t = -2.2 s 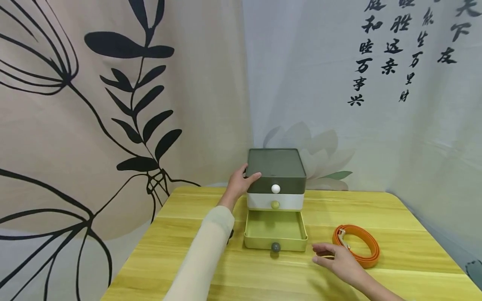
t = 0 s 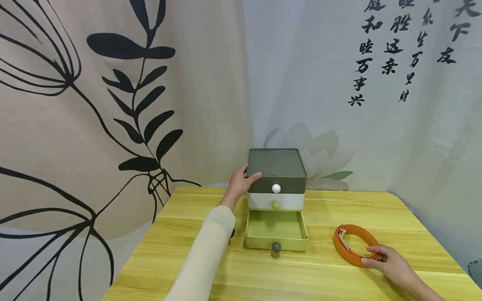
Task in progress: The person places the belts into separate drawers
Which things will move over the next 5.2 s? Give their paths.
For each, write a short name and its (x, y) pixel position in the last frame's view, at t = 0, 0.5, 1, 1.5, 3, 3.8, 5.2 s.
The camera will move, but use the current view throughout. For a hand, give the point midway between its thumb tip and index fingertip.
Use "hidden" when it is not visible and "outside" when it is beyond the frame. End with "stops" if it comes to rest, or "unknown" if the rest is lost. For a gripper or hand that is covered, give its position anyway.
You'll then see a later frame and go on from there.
coiled orange belt: (356, 245) (357, 245) (356, 245) (356, 243) (330, 225) (310, 224) (280, 227)
right hand: (359, 253) (359, 258) (359, 258) (359, 255) (335, 237) (316, 234) (285, 232)

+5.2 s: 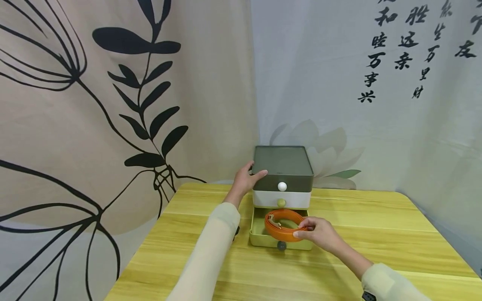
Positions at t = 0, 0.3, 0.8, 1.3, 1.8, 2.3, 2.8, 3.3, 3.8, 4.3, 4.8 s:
right hand: (291, 231) (289, 231) (285, 226) (285, 220) (283, 218) (282, 225) (279, 235) (279, 244) (278, 246) (277, 246) (277, 241)

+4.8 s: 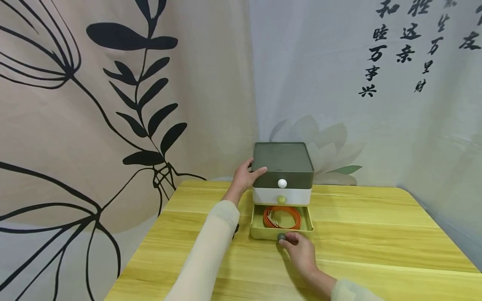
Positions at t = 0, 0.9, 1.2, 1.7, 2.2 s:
right hand: (277, 238) (277, 226) (276, 223) (277, 218) (277, 215)

